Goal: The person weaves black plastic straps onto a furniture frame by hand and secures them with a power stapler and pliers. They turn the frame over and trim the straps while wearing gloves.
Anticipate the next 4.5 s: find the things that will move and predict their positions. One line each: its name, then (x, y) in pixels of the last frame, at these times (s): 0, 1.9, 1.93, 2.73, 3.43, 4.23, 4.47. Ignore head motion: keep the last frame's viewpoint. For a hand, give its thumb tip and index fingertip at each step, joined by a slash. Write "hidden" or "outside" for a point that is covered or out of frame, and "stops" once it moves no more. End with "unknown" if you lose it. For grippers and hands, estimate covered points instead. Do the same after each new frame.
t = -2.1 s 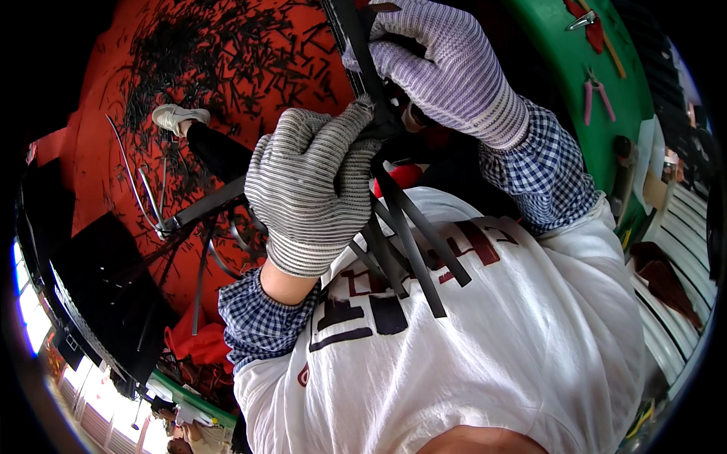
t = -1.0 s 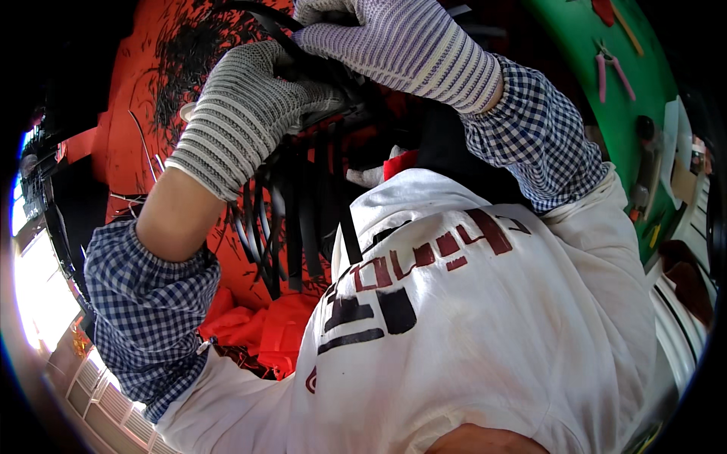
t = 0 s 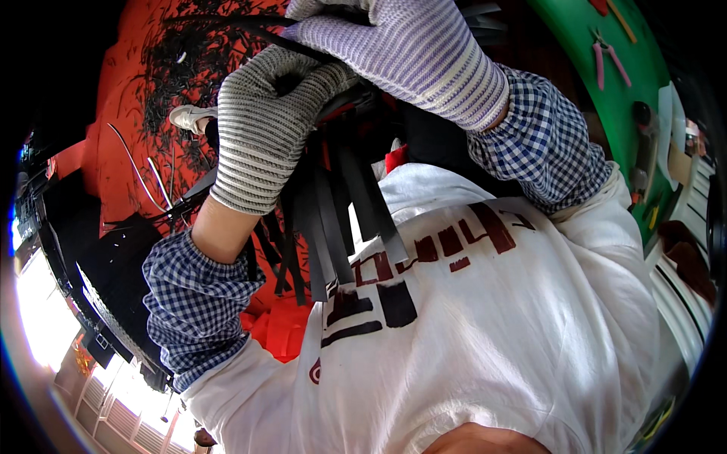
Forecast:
black woven furniture frame with straps: (341, 119) (337, 103) (337, 103) (335, 98) (345, 110) (348, 101) (353, 101)
left hand: (342, 73)/(327, 72) (326, 55)/(328, 52) (325, 54)/(327, 52) (327, 50)/(328, 45) (327, 43)/(331, 31) (342, 47)/(342, 33) (346, 44)/(343, 34)
right hand: (291, 26)/(293, 23) (370, 128)/(374, 89) (369, 127)/(375, 88) (371, 96)/(361, 58) (374, 99)/(366, 64) (355, 26)/outside outside

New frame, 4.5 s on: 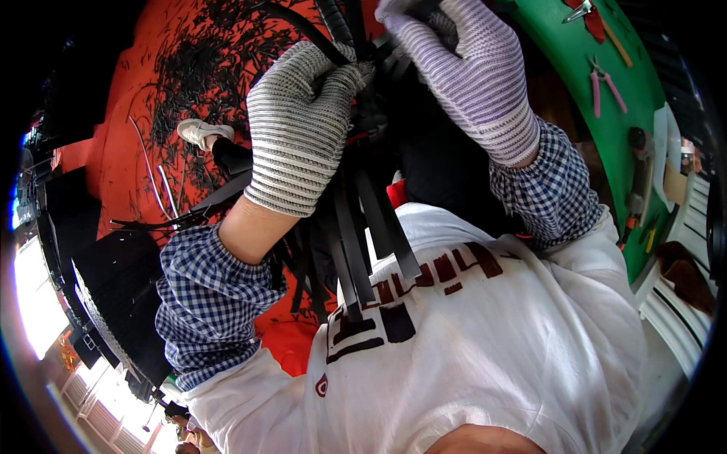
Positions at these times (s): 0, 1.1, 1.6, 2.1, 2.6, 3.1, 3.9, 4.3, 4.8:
black woven furniture frame with straps: (361, 127) (353, 130) (346, 134) (366, 139) (359, 133) (359, 139) (360, 147) (354, 150) (349, 143)
left hand: (357, 72)/(355, 62) (331, 53)/(331, 39) (334, 86)/(326, 65) (372, 109)/(360, 101) (370, 107)/(351, 94) (375, 106)/(352, 98) (365, 108)/(341, 92) (364, 107)/(346, 88) (355, 88)/(344, 79)
right hand: (387, 17)/(387, 6) (348, 82)/(356, 90) (342, 74)/(337, 72) (368, 77)/(369, 70) (362, 54)/(368, 53) (351, 55)/(343, 48) (344, 71)/(345, 57) (343, 70)/(341, 61) (335, 53)/(333, 34)

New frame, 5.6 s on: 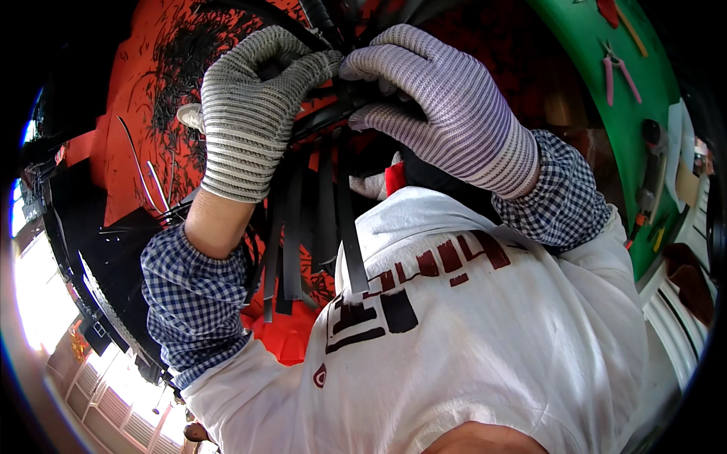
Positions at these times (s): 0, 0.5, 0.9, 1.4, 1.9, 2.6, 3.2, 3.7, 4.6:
black woven furniture frame with straps: (329, 113) (329, 115) (332, 114) (336, 104) (319, 113) (324, 109) (274, 78) (252, 70) (264, 88)
gray pneumatic stapler: (653, 161) (653, 161) (653, 161) (653, 161) (653, 161) (653, 161) (653, 161) (617, 103) outside
left hand: (326, 58)/(316, 56) (320, 54)/(317, 48) (329, 54)/(322, 42) (327, 50)/(319, 37) (320, 46)/(308, 46) (319, 48)/(313, 47) (284, 50)/(267, 55) (253, 39)/(239, 43) (256, 40)/(247, 39)
right hand: (364, 114)/(348, 63) (357, 111)/(345, 68) (382, 99)/(378, 52) (379, 118)/(382, 83) (360, 127)/(360, 90) (360, 120)/(354, 69) (499, 40)/(502, 22) (604, 107)/(626, 105) (362, 71)/(365, 18)

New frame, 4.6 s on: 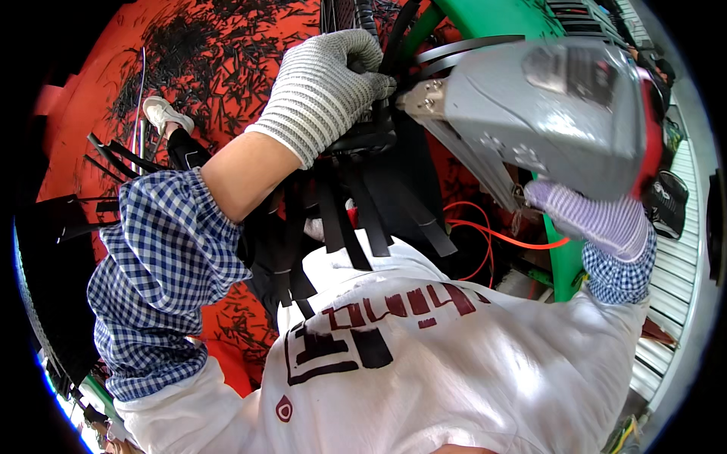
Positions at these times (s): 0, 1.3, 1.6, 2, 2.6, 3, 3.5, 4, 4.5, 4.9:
black woven furniture frame with straps: (358, 136) (374, 142) (375, 144) (370, 136) (341, 124) (297, 126) (304, 151) (318, 151) stops
gray pneumatic stapler: (534, 125) (529, 109) (528, 110) (513, 105) (591, 192) (591, 195) (589, 200) (587, 208) stops
pink-handled pliers: (621, 214) (621, 214) (621, 214) (621, 214) (621, 214) (621, 214) (560, 130) (439, 139) (415, 131) (416, 124)
left hand: (382, 77)/(371, 69) (390, 73)/(379, 61) (391, 75)/(381, 64) (386, 72)/(378, 60) (381, 67)/(369, 69) (325, 70)/(313, 76) (324, 66)/(324, 67) (334, 58)/(340, 46) (327, 50)/(334, 51) (323, 40)/(330, 38)
right hand: (540, 201)/(542, 153) (513, 160)/(507, 135) (509, 158)/(509, 142) (498, 153)/(500, 122) (585, 187)/(588, 190) (566, 165)/(585, 157) (545, 145)/(556, 119) (418, 155)/(422, 99) (402, 142)/(404, 94) (405, 142)/(407, 94)

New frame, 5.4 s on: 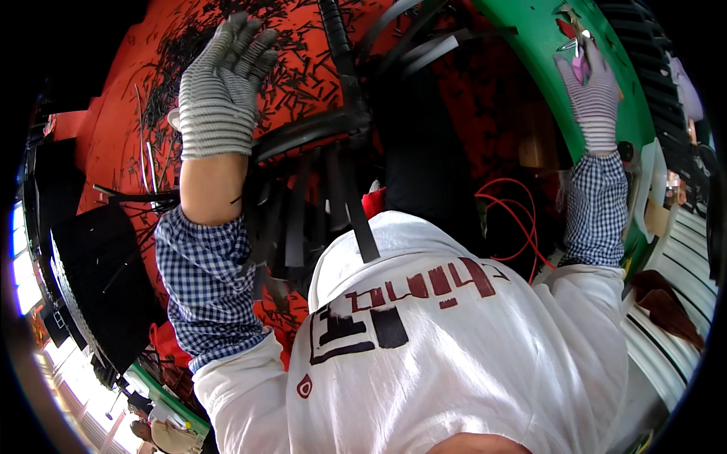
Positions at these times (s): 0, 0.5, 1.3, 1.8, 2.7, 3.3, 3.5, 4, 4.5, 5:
black woven furniture frame with straps: (335, 123) (330, 127) (327, 118) (332, 120) (330, 118) (332, 124) (321, 124) (323, 128) (324, 120) (314, 121)
pink-handled pliers: (579, 59) (595, 118) stops
left hand: (218, 26)/(238, 24) (331, 128)/(326, 90) (325, 122)/(323, 93) (327, 121)/(321, 93) (287, 127)/(287, 123) (253, 138)/(251, 42) (235, 93)/(251, 51) (251, 92)/(286, 63) (286, 112)/(286, 98) (309, 132)/(304, 104)
right hand: (557, 56)/(579, 34) (486, 93)/(486, 76) (362, 122)/(364, 99) (363, 133)/(369, 112) (371, 136)/(372, 101) (360, 135)/(356, 95) (351, 139)/(341, 97) (346, 139)/(335, 102) (380, 130)/(384, 99) (355, 136)/(362, 98)

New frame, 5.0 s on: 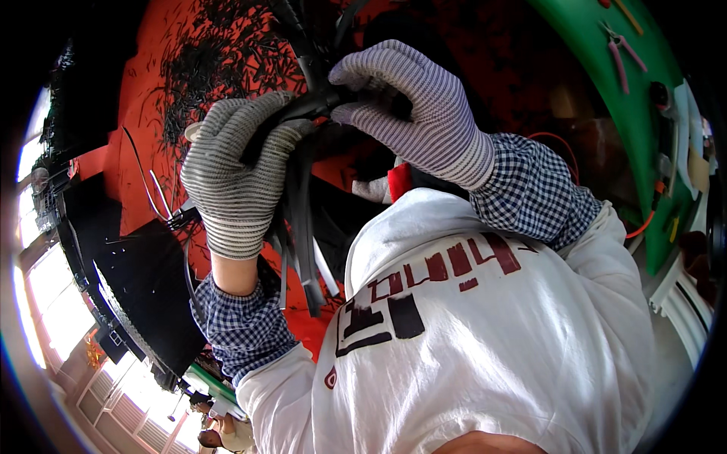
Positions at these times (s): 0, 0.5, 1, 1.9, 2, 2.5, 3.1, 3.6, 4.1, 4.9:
black woven furniture frame with straps: (307, 108) (304, 111) (294, 110) (280, 120) (274, 127) (256, 99) (258, 101) (272, 112) (273, 127) (290, 115)
left hand: (294, 123)/(280, 97) (285, 131)/(273, 111) (281, 124)/(262, 108) (221, 148)/(209, 126) (203, 151)/(194, 136) (160, 135)/(150, 122) (159, 127)/(151, 120) (165, 142)/(155, 128) (180, 144)/(168, 130) (214, 173)/(206, 170)
right hand: (341, 116)/(336, 75) (332, 117)/(324, 73) (372, 76)/(368, 52) (187, 44)/(220, 30) (180, 38)/(214, 26) (159, 28)/(196, 13) (151, 24)/(190, 9) (158, 31)/(201, 15) (186, 26)/(234, 16) outside

